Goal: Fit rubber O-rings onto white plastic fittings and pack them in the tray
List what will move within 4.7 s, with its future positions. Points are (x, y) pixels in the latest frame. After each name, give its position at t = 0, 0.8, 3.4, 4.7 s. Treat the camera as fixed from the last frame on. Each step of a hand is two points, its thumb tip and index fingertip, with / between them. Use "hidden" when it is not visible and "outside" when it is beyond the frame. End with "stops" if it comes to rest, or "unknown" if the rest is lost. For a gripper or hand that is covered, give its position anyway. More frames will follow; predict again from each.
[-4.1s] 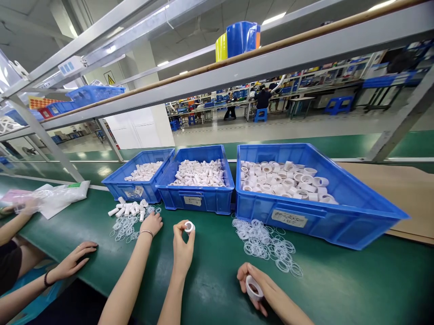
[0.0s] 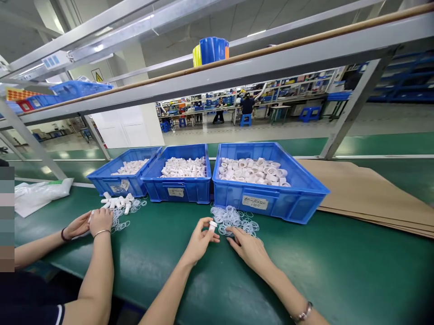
white plastic fitting: (212, 227) (218, 240) hidden (163, 220)
white plastic fitting: hidden hidden (182, 157) (220, 226)
left hand: (216, 229)/(214, 222) (225, 243)/(224, 238) (173, 170)/(168, 167) (227, 234)/(225, 229)
right hand: (231, 238)/(226, 232) (224, 238)/(224, 246) unknown

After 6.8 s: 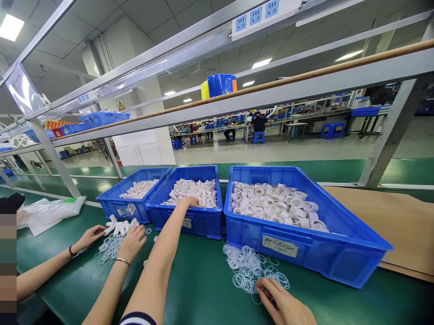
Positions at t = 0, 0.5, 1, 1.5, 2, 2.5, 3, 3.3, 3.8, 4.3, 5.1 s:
white plastic fitting: hidden (197, 192) (231, 287) (244, 307) (239, 301) (240, 309) (158, 241) (152, 246) (142, 253) stops
translucent rubber O-ring: hidden hidden hidden (247, 300) (240, 296) (241, 300) (160, 242) hidden hidden hidden hidden
left hand: (150, 237)/(142, 241) (200, 196)/(197, 199) (233, 289)/(233, 283) (247, 309)/(245, 291) (240, 300)/(239, 293) (234, 296)/(234, 295) (162, 244)/(162, 243) (134, 230)/(132, 227) (201, 195)/(198, 193) (143, 224)/(136, 228) (224, 272)/(227, 275)
right hand: (262, 288)/(258, 290) (263, 284)/(262, 286) (257, 289)/(259, 294) (247, 295)/(250, 305) (244, 298)/(251, 314) (242, 303)/(239, 309) unknown

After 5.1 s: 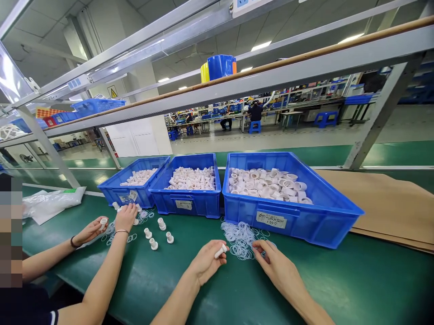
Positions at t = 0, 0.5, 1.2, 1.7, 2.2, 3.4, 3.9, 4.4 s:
white plastic fitting: (220, 252) (231, 260) (232, 258) (236, 265) (232, 268) hidden (141, 252) (141, 252)
left hand: (224, 242)/(227, 245) (238, 260)/(236, 256) (239, 260)/(236, 253) (237, 262)/(234, 259) (228, 261)/(232, 261) (142, 247)/(140, 237) unknown
right hand: (254, 250)/(253, 252) (247, 253)/(246, 257) (239, 258)/(242, 269) (239, 262)/(237, 263) (239, 265)/(239, 276) (248, 260)/(247, 254) (254, 256)/(252, 259) (256, 248)/(256, 251)

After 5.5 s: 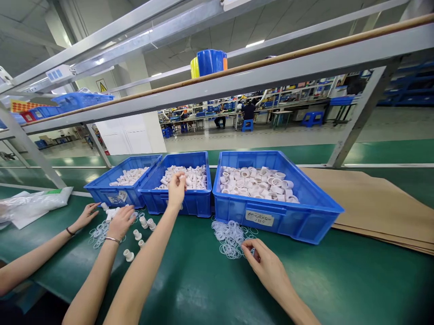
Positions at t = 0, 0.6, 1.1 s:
right hand: (243, 246)/(244, 251) (234, 250)/(234, 257) (230, 255)/(235, 263)

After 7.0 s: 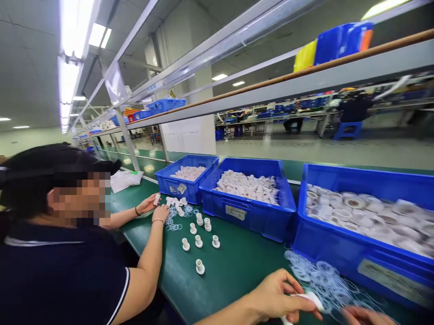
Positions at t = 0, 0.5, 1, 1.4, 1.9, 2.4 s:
white plastic fitting: (311, 301) (320, 310) (324, 317) (311, 301) outside (324, 318)
white plastic fitting: (287, 320) outside outside outside outside outside
translucent rubber O-ring: hidden (344, 309) (333, 309) (346, 304) (330, 316) (329, 315)
left hand: (320, 312)/(297, 288) (328, 316)/(320, 300) (333, 323)/(325, 308) (321, 305)/(316, 298) outside/(333, 322) (336, 324)/(327, 311)

